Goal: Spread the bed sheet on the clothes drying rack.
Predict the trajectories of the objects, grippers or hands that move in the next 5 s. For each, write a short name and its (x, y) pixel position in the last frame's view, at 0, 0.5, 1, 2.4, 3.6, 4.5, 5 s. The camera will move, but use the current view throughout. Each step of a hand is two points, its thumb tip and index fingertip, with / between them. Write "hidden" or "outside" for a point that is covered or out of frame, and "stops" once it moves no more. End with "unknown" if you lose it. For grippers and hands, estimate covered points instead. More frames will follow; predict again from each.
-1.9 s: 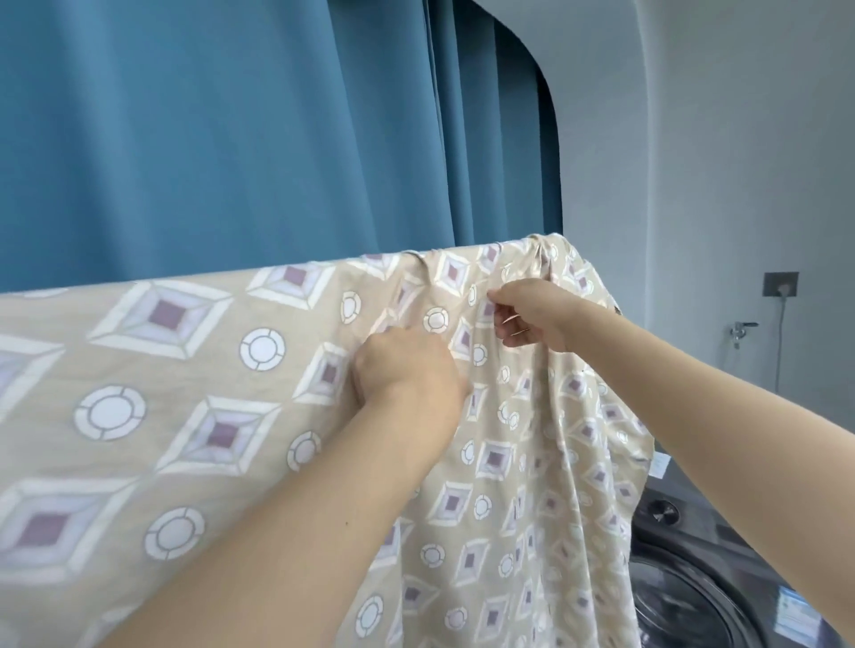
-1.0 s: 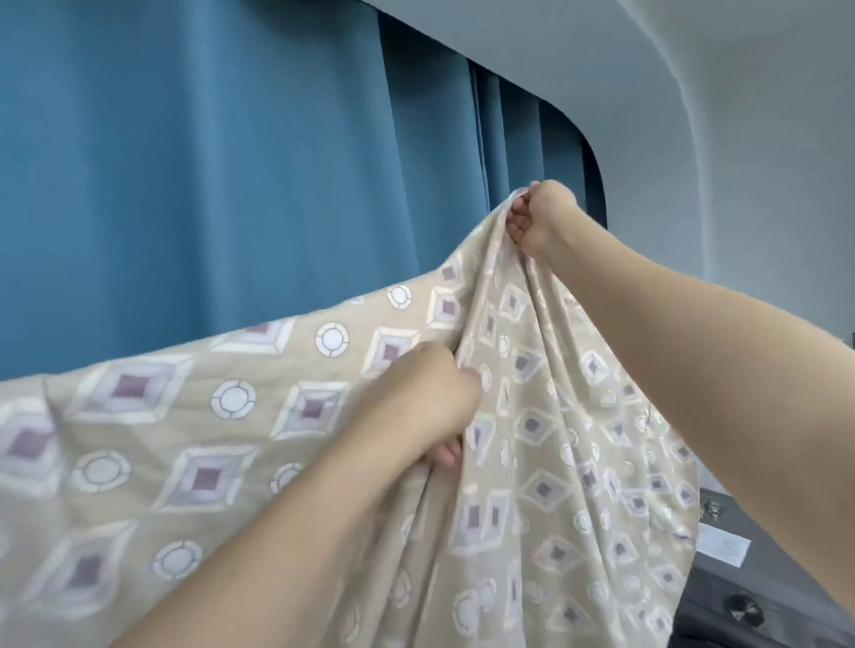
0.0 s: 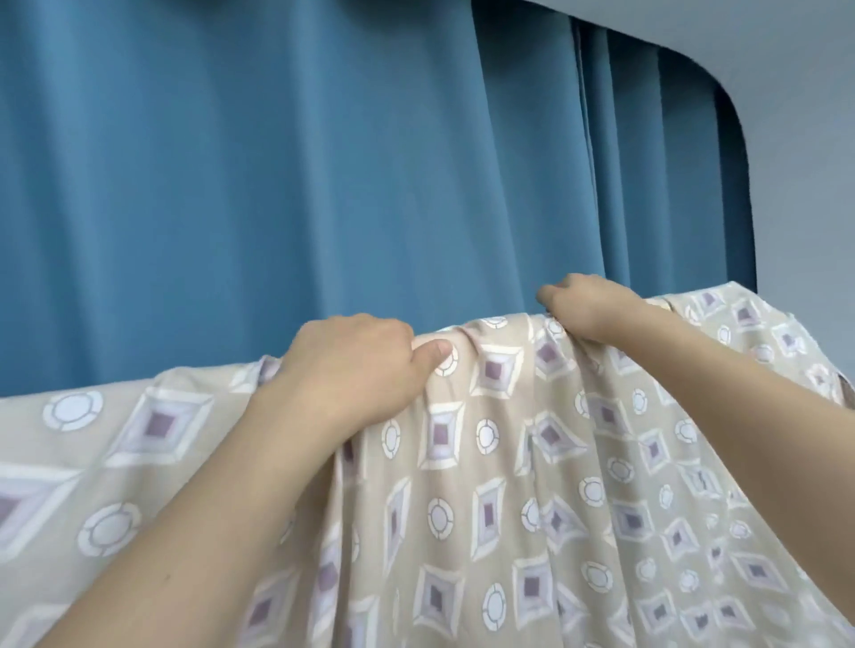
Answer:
beige patterned bed sheet: (414, 481) (360, 517) (313, 557) (274, 526) (219, 550) outside outside
left hand: (448, 341)/(391, 377) (412, 308)/(388, 348) (396, 508)/(321, 516) (286, 321)/(268, 352) (124, 307)/(123, 335) outside outside
right hand: (555, 294)/(561, 319) (470, 306)/(491, 348) (473, 309)/(491, 349) (323, 365)/(374, 352) (352, 320)/(352, 326) (72, 352)/(10, 341) outside/(63, 402)

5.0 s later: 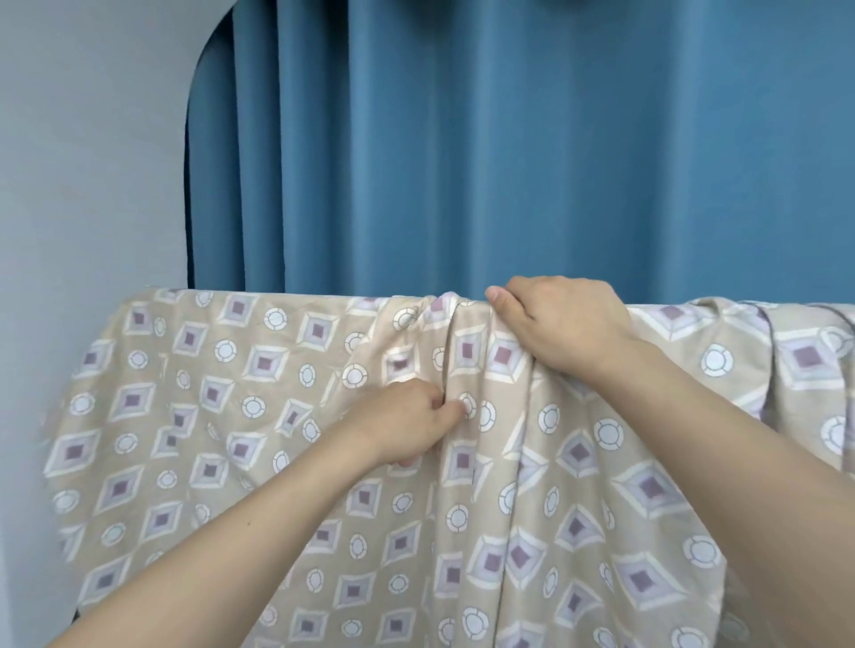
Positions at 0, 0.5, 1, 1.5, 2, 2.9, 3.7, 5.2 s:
beige patterned bed sheet: (454, 474) (460, 453) (456, 452) (473, 458) (401, 435) (281, 439) (275, 406) (210, 463)
left hand: (465, 401)/(432, 429) (376, 236)/(393, 256) (406, 301)/(391, 324) (401, 301)/(385, 325) (377, 296)/(381, 322) (259, 337)/(247, 291) (148, 203)/(180, 219) (44, 365)/(42, 367)
right hand: (492, 282)/(518, 311) (482, 277)/(513, 299) (534, 278)/(539, 306) (539, 292)/(538, 304) (431, 287)/(461, 318) (359, 297)/(360, 318) (353, 191)/(350, 208) (161, 313)/(157, 296)

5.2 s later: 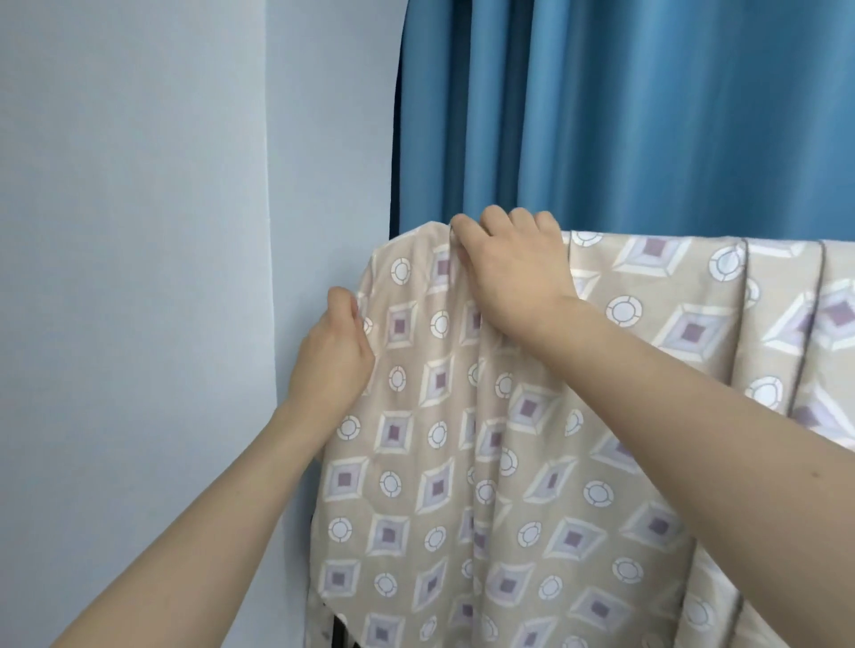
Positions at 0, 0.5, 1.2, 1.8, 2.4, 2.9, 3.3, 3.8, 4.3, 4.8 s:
beige patterned bed sheet: (574, 448) (574, 464) (587, 476) (559, 473) (550, 438) (506, 332) (509, 368) (515, 427) (496, 426) (560, 422)
left hand: (351, 314)/(349, 316) (321, 427)/(331, 409) (347, 489)/(343, 512) (298, 251)/(315, 251) (326, 202)/(346, 222) (326, 75)/(338, 67) (423, 253)/(428, 267) (381, 335)/(349, 324) (244, 194)/(255, 192) (338, 235)/(359, 245)
right hand: (483, 258)/(474, 237) (467, 250)/(494, 231) (459, 421)/(502, 436) (469, 364)/(486, 382) (493, 236)/(495, 231) (550, 74)/(542, 86) (539, 273)/(555, 273) (398, 218)/(447, 236) (393, 231)/(452, 246) (512, 260)/(557, 219)

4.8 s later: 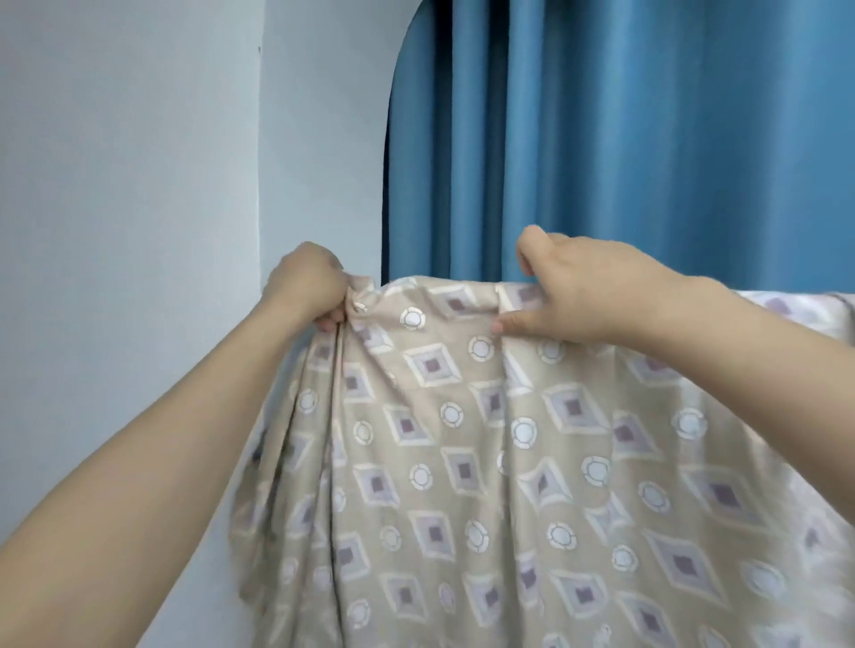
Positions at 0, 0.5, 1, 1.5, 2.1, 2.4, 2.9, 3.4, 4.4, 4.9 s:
beige patterned bed sheet: (548, 474) (518, 404) (525, 448) (640, 481) (743, 491) (719, 433) (782, 476) outside outside outside
left hand: (325, 291)/(347, 299) (328, 172)/(349, 167) (434, 256)/(431, 297) (594, 301)/(564, 290) (698, 357)/(705, 389) (752, 151)/(734, 186) (729, 338)/(707, 352) outside outside outside
right hand: (490, 314)/(531, 274) (562, 201)/(561, 214) (516, 329)/(522, 331) (628, 257)/(675, 297) (794, 318)/outside outside outside outside outside outside

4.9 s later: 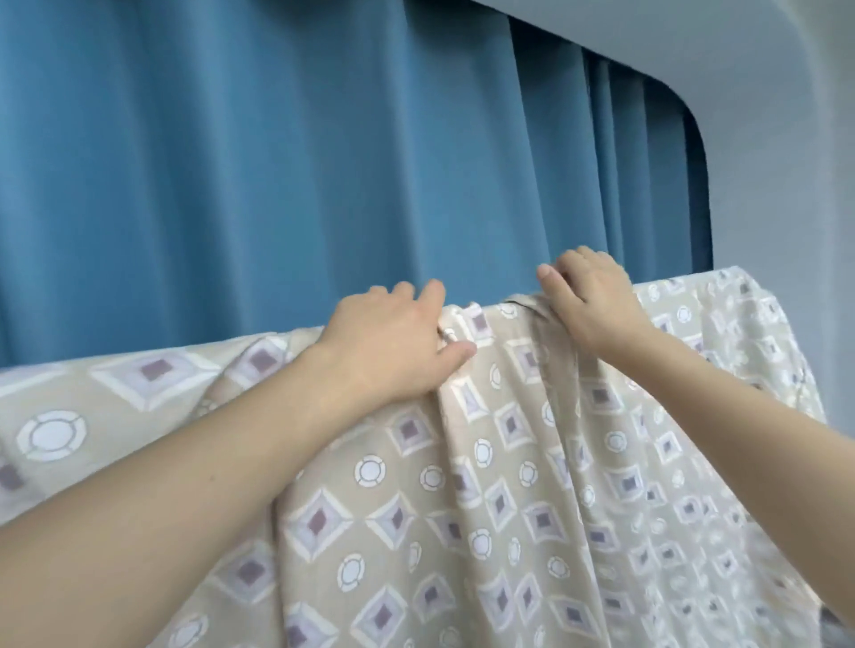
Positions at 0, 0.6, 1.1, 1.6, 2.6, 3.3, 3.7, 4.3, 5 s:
beige patterned bed sheet: (441, 474) (514, 447) (529, 405) (568, 431) (536, 453) (608, 311) (628, 376) (638, 381) (653, 373)
left hand: (476, 338)/(431, 309) (498, 304)/(512, 316) (434, 281)/(431, 292) (602, 348)/(571, 300) (654, 378)/(655, 396) (611, 156)/(606, 150) (639, 307)/(620, 320) (757, 291)/(740, 277) (756, 334)/(739, 335)
right hand: (542, 265)/(557, 290) (590, 301)/(606, 321) (526, 284)/(533, 298) (627, 272)/(621, 286) (725, 341)/(704, 350) (690, 148)/(674, 154) (658, 272)/(670, 284) (776, 287)/(792, 285) (781, 343)/(807, 352)

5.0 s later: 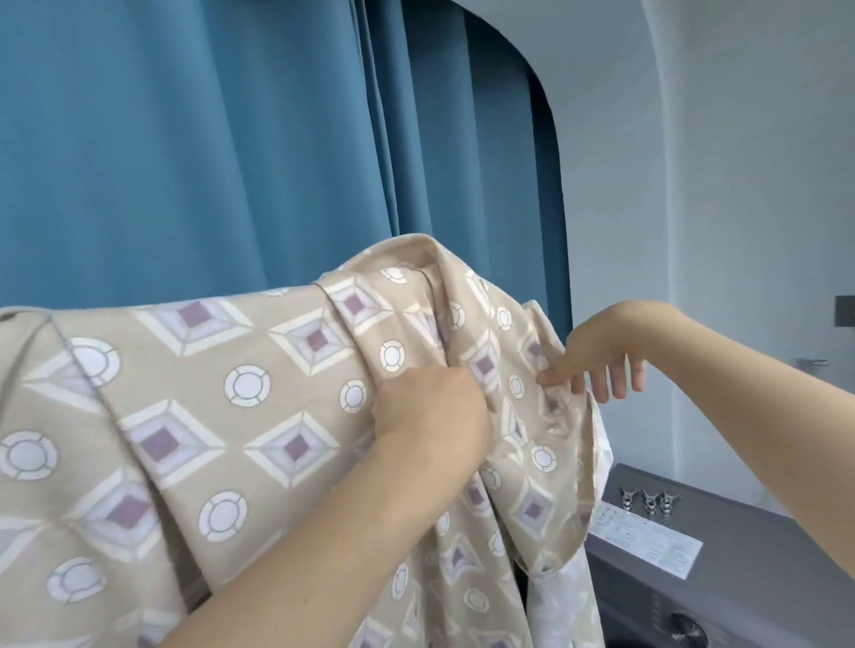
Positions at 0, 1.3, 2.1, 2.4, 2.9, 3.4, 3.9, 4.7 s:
beige patterned bed sheet: (321, 454) (415, 420) (372, 443) (395, 421) (391, 424) (305, 444) (290, 465) (146, 495)
left hand: (463, 388)/(452, 385) (451, 276)/(419, 292) (405, 280)/(407, 280) (455, 260)/(425, 266) (379, 291)/(371, 280) (433, 322)/(426, 334) (268, 312)/(254, 296) outside/(8, 205)
right hand: (539, 386)/(581, 396) (562, 262)/(553, 272) (545, 326)/(528, 340) (565, 240)/(563, 252) (526, 264)/(541, 282) (472, 252)/(492, 293) (421, 257)/(420, 283) (257, 252)/(323, 301)

